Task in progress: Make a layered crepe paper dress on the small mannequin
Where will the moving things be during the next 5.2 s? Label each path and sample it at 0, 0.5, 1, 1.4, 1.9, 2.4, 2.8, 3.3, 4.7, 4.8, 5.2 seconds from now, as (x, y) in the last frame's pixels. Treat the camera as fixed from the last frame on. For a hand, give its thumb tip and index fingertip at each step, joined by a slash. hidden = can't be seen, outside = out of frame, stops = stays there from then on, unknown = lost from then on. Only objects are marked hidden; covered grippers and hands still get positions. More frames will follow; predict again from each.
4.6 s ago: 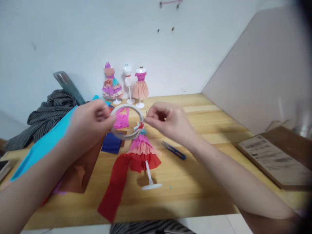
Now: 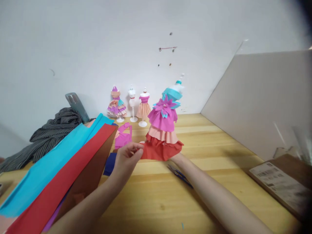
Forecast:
small mannequin in layered dress with red hem: hidden hidden (149, 161) (157, 167) (163, 167) (162, 166) (158, 165) (159, 165) (155, 163) stops
left hand: (142, 149)/(143, 149) (138, 157)/(145, 165) (137, 174)/(141, 177) (147, 181)/(149, 183) (167, 182)/(170, 167) (165, 166)/(169, 165) (161, 163)/(165, 159) (161, 160)/(163, 163) (153, 158)/(155, 155) stops

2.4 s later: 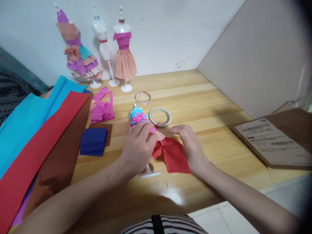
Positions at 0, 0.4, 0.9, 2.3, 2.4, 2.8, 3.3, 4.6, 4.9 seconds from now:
small mannequin in layered dress with red hem: (148, 135) (143, 135) (144, 134) (139, 134) (139, 134) (139, 135) (135, 133) (138, 132) (138, 134)
blue thread snips: hidden hidden hidden hidden hidden hidden hidden (169, 140) (177, 147)
left hand: (151, 138)/(156, 137) (146, 137)/(152, 131) (146, 132)/(149, 135) (137, 131)/(139, 127) (136, 131)/(139, 128) (137, 131)/(138, 129) (135, 128)/(136, 127) (133, 129)/(132, 122) (133, 129)/(131, 124)
right hand: (170, 140)/(167, 135) (156, 142)/(156, 143) (158, 144)/(157, 144) (163, 148)/(151, 146) (163, 149)/(151, 145) (160, 153)/(149, 151) (154, 151)/(145, 149) (176, 140)/(174, 140) (180, 151)/(184, 151)

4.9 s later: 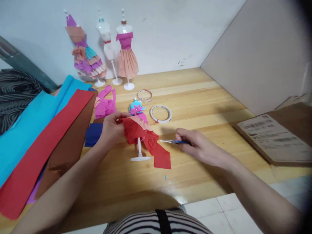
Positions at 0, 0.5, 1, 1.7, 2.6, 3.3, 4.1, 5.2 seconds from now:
small mannequin in layered dress with red hem: (138, 127) (134, 127) (122, 127) (123, 128) (129, 129) (127, 128) (123, 128) (120, 130)
blue thread snips: (175, 142) (157, 113) (137, 108) (156, 139) (159, 124) (155, 125) (159, 136) (148, 133)
left hand: (133, 123)/(132, 118) (127, 128)/(126, 124) (118, 138)/(116, 134) (131, 163)/(139, 163) (137, 153)/(133, 156) (126, 148)/(129, 144) (132, 141)/(127, 141) (129, 143)/(127, 144)
right hand: (179, 144)/(182, 144) (149, 120)/(155, 123) (130, 114)/(137, 115) (141, 146)/(155, 148) (150, 138)/(158, 133) (145, 138)/(154, 135) (155, 129)/(153, 144) (138, 144)/(149, 145)

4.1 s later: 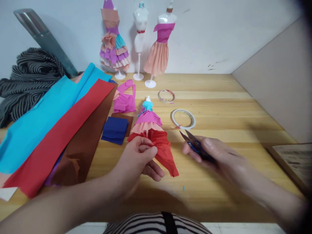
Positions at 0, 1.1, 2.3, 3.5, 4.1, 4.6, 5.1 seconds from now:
blue thread snips: (196, 146) (177, 138) (197, 157) (190, 156) (196, 157) stops
left hand: (159, 145)/(151, 143) (159, 148)/(152, 147) (188, 159)/(176, 159) (187, 162)/(178, 158) (185, 160)/(176, 159) (184, 161)/(175, 158) (186, 161)/(177, 160)
right hand: (196, 138)/(182, 153) (165, 149)/(175, 151) (199, 154)/(198, 172) (186, 150)/(201, 170) (190, 149)/(201, 171) (189, 150)/(201, 171) (191, 150)/(205, 171)

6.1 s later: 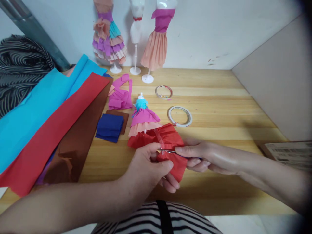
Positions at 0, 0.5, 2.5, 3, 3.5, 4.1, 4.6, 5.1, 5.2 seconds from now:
small mannequin in layered dress with red hem: (147, 127) (146, 128) (142, 128) (142, 128) (141, 128) (142, 129) stops
blue thread snips: (178, 153) (178, 154) (171, 150) (171, 150) (171, 150) (171, 150) (171, 150) (177, 145) (175, 143)
small red crepe paper piece: hidden hidden (188, 161) (186, 168) (186, 168) (186, 168) (186, 168) (186, 164) (185, 164)
left hand: (179, 162)/(176, 157) (182, 163)/(176, 157) (171, 159)/(165, 156) (170, 162)/(166, 158) (157, 170)/(163, 163) (127, 143)/(127, 146) (133, 153)/(138, 152) (142, 176)/(138, 178) (142, 175)/(141, 168)
right hand: (174, 150)/(184, 154) (174, 150)/(182, 154) (192, 150)/(202, 155) (178, 148)/(174, 143) (160, 133)/(166, 135) (157, 137)/(164, 138) (173, 130)/(171, 141) (188, 150)/(188, 152) (187, 149)/(194, 154)

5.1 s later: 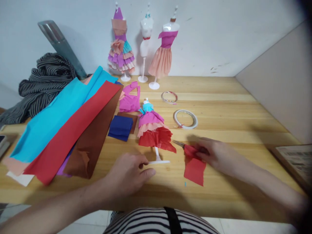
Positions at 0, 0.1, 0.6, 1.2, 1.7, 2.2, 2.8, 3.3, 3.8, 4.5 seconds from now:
small mannequin in layered dress with red hem: (153, 129) (153, 129) (154, 127) (155, 118) (145, 118) (145, 118) (145, 118) (155, 114) stops
blue thread snips: (184, 146) (182, 144) (194, 140) (191, 86) (154, 78) (184, 137) (157, 160) (176, 146) (187, 131) (192, 124)
small red crepe paper piece: (195, 165) (193, 164) (197, 155) (192, 100) (163, 100) (118, 114) (121, 119) stops
left hand: (152, 169)/(148, 173) (152, 170)/(151, 164) (157, 159)/(159, 164) (164, 150)/(165, 145) (167, 95)/(154, 106) (113, 108)/(108, 97) (129, 142)/(128, 149) (151, 131)/(150, 133) (153, 125)/(152, 130) (147, 123)/(149, 127)
right hand: (195, 151)/(196, 153) (194, 149)/(202, 154) (211, 147)/(198, 136) (202, 97)/(195, 90) (169, 88)/(162, 78) (165, 139)/(166, 137) (157, 149)/(155, 151) (168, 142)/(173, 146) (175, 130)/(177, 128) (180, 124)/(182, 129)

